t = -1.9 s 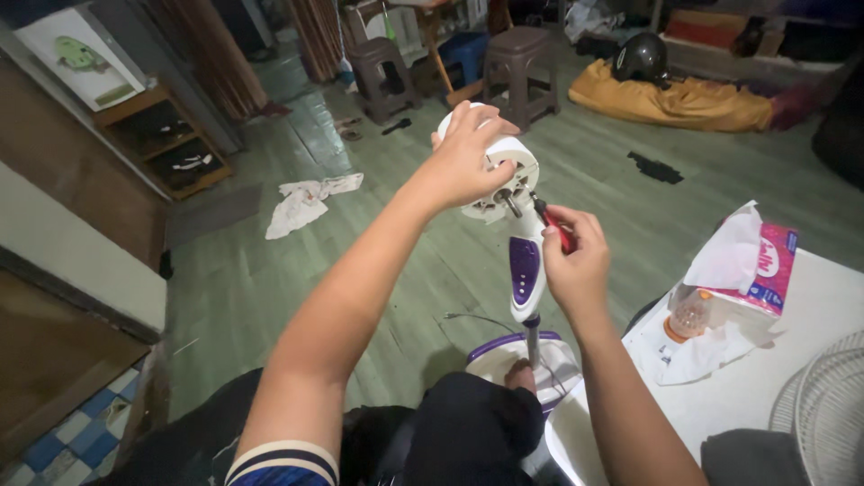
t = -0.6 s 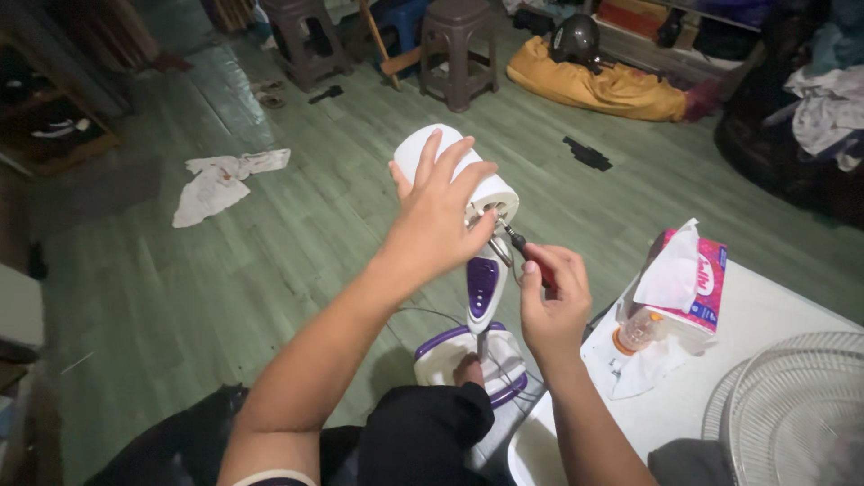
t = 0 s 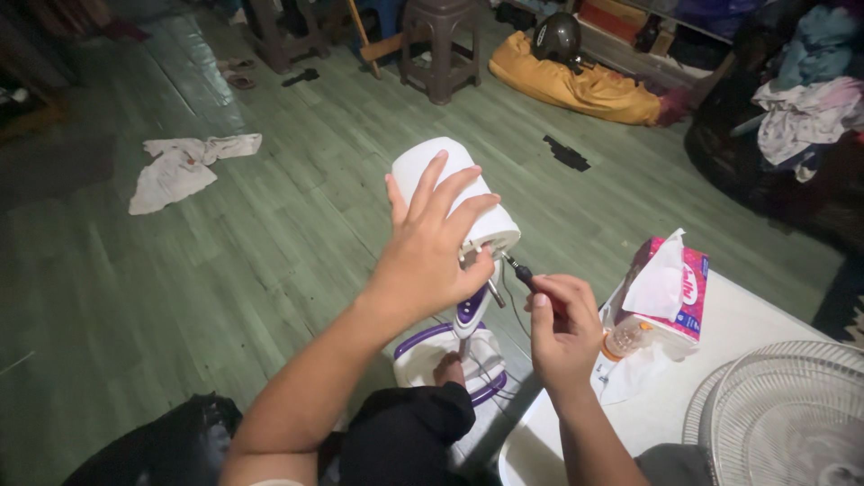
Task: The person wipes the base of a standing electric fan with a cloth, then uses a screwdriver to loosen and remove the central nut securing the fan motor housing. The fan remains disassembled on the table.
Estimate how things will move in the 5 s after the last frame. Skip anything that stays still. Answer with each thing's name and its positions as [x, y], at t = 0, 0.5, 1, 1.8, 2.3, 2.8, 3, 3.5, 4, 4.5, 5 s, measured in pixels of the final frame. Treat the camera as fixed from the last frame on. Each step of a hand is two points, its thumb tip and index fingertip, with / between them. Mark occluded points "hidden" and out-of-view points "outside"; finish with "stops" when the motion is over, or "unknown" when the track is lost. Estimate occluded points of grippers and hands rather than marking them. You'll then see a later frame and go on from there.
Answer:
red and black screwdriver: [533, 282] [528, 285] [521, 286] [527, 290] [531, 291] [528, 291] [529, 294] [523, 265] [528, 265] [520, 251] [520, 245]
standing fan with white motor housing: [452, 200] [447, 201] [446, 200] [445, 197] [447, 197] [447, 198] [448, 199] [462, 177] [467, 174] [460, 178] [456, 176]
left hand: [485, 255]/[492, 205] [480, 255]/[489, 206] [482, 254]/[488, 205] [480, 253]/[486, 205] [481, 255]/[487, 206] [481, 256]/[487, 206] [481, 258]/[488, 208] [484, 226]/[497, 181] [492, 221]/[503, 180] [489, 210]/[496, 172] [482, 203]/[487, 168]
right hand: [540, 295]/[536, 282] [531, 301]/[529, 284] [521, 303]/[521, 289] [531, 294]/[547, 270] [527, 304]/[549, 295] [532, 303]/[551, 285] [527, 308]/[542, 295] [522, 284]/[529, 268] [524, 281]/[531, 266] [517, 272]/[523, 256] [519, 268]/[530, 248]

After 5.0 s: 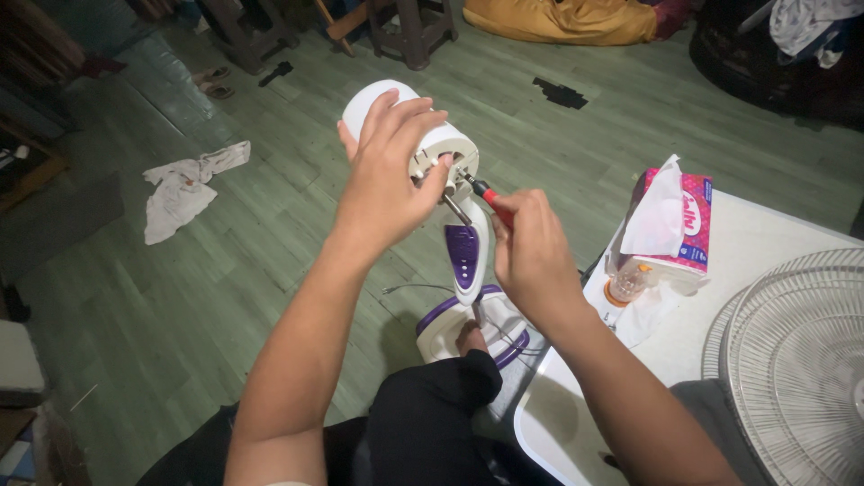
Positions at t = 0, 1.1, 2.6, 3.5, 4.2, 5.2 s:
red and black screwdriver: [493, 200] [490, 186] [489, 182] [484, 182] [484, 192] [476, 205]
standing fan with white motor housing: [410, 139] [399, 136] [395, 137] [395, 145] [398, 151] [378, 170]
left hand: [444, 163]/[443, 123] [440, 153]/[428, 113] [433, 148]/[421, 112] [419, 173]/[360, 130] [458, 192]/[442, 175] [444, 196]/[436, 187]
right hand: [497, 224]/[502, 201] [492, 201]/[510, 177] [489, 195]/[514, 177] [487, 200]/[507, 179] [485, 209]/[507, 187] [479, 220]/[497, 202]

